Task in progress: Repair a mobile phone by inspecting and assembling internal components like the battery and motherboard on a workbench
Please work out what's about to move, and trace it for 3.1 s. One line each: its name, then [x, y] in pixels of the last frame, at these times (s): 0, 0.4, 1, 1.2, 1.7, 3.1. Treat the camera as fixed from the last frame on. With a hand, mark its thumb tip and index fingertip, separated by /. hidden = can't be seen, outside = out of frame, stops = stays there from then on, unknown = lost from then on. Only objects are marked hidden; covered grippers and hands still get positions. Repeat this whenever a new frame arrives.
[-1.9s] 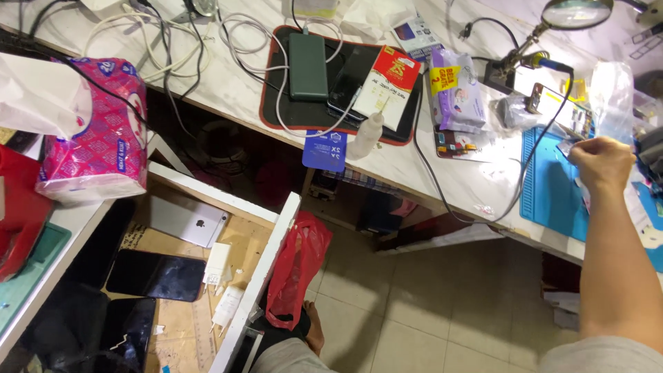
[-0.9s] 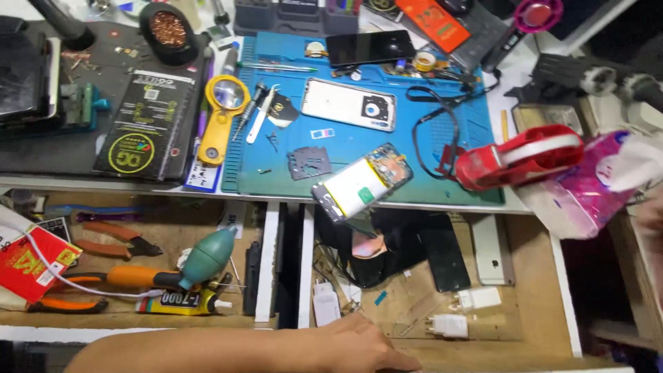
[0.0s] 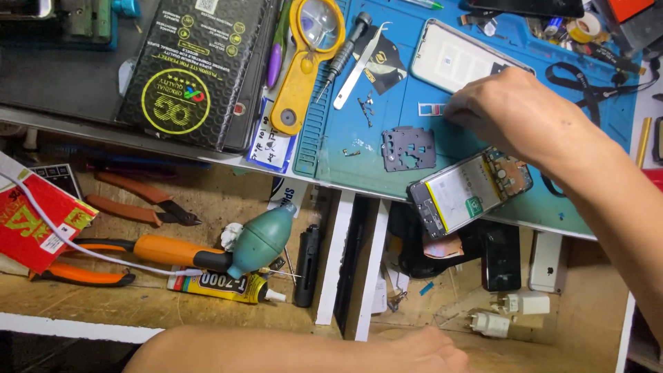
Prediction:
right hand: [459, 114]/[447, 120] [446, 112]/[463, 120] [468, 114]/[464, 110] [476, 107]/[470, 99] [491, 140]/[469, 109] [533, 148]/[524, 124]

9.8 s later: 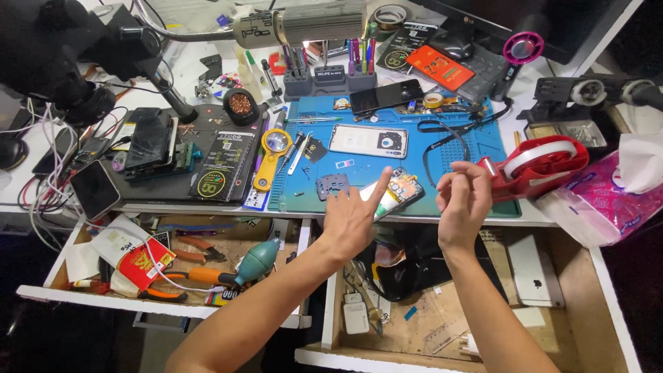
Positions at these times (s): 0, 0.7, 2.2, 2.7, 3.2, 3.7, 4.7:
opened phone with exposed battery and motherboard: [387, 196] [388, 199] [419, 215] [428, 214] stops
dark grey precision screwdriver: [292, 151] [292, 151] [292, 151] [297, 137] [340, 194] [372, 204] [373, 206]
left hand: [371, 230]/[385, 168] [385, 232]/[377, 161] [292, 160]/[295, 149] [287, 148]/[285, 142] [353, 201]/[353, 188] [377, 213]/[380, 179] [371, 215]/[384, 185]
right hand: [457, 177]/[452, 170] [390, 217]/[379, 220] [404, 213]/[402, 214] [415, 209]/[402, 204] [412, 207]/[405, 200] [410, 209]/[409, 194] [412, 214]/[411, 198]

